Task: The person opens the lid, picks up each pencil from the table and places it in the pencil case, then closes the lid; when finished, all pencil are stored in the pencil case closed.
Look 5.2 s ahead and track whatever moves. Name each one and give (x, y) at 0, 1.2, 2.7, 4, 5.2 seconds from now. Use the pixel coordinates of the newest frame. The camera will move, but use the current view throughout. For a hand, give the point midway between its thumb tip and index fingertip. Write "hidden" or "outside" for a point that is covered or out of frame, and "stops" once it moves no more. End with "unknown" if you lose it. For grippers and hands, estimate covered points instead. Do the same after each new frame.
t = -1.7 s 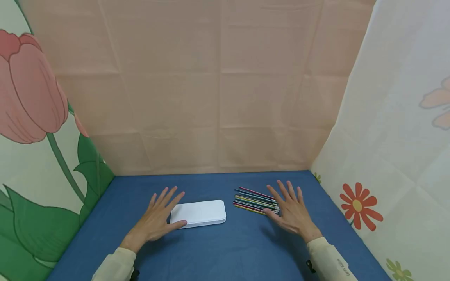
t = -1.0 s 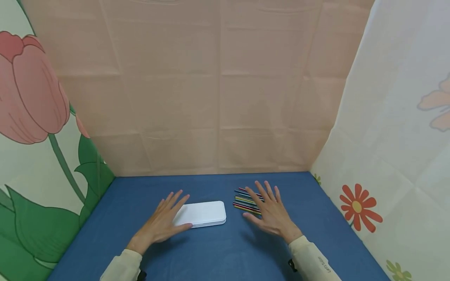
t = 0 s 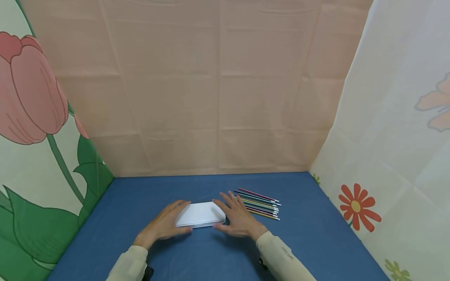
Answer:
left hand: (189, 215) (190, 216) (189, 216) (178, 213) (175, 208)

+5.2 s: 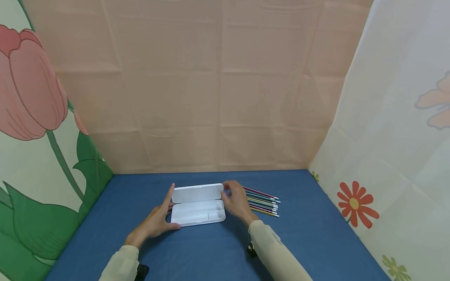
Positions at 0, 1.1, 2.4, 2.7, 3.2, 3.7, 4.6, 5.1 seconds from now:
left hand: (175, 205) (176, 213) stops
right hand: (219, 189) (213, 204) (215, 205) (219, 206) (242, 206) (254, 210) (259, 214) (259, 217)

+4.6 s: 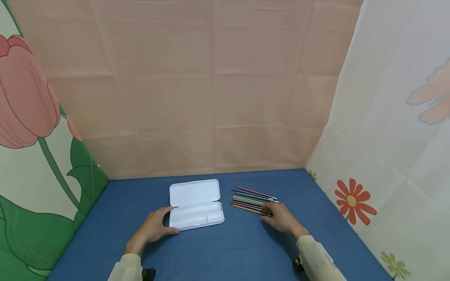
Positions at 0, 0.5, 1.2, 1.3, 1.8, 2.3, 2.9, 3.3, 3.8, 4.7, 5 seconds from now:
yellow pencil: (253, 211) (254, 213) (254, 215) (253, 214) (250, 210) (234, 207) (215, 207) (207, 209) (197, 211) (193, 215) (192, 215)
right hand: (258, 215) (258, 218) (259, 219) (259, 218) (256, 213) (242, 210) (225, 208) (216, 209) (206, 211) (202, 213) (201, 214)

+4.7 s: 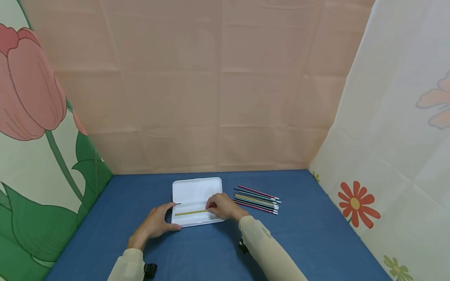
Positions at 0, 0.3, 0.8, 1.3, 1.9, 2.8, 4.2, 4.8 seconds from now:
right hand: (204, 211) (203, 212) (203, 212) (203, 210) (205, 211) (228, 207) (255, 212) (258, 216)

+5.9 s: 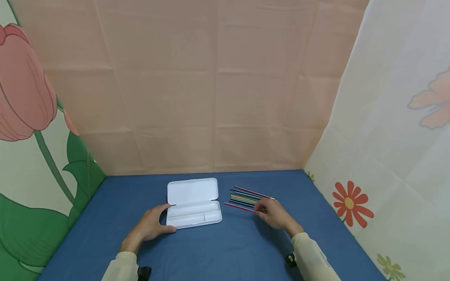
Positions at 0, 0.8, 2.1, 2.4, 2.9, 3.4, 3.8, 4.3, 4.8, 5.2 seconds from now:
red pencil: (246, 209) (218, 206) (192, 208) (191, 209) (190, 212) stops
right hand: (252, 212) (226, 208) (201, 207) (200, 208) (198, 210) (198, 211) (198, 211) (198, 210) (201, 208) (210, 207)

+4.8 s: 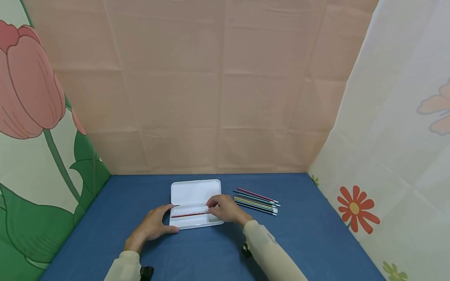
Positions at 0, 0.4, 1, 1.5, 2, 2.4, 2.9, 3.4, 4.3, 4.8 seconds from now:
dark blue pencil: (255, 209) (255, 209) (255, 209) (255, 209) (255, 209) (255, 209) (253, 209) (253, 211) (251, 209) (244, 207)
right hand: (204, 209) (213, 208) (234, 210) (250, 211) (256, 212) (256, 212) (255, 213) (257, 214) (256, 213) (250, 211)

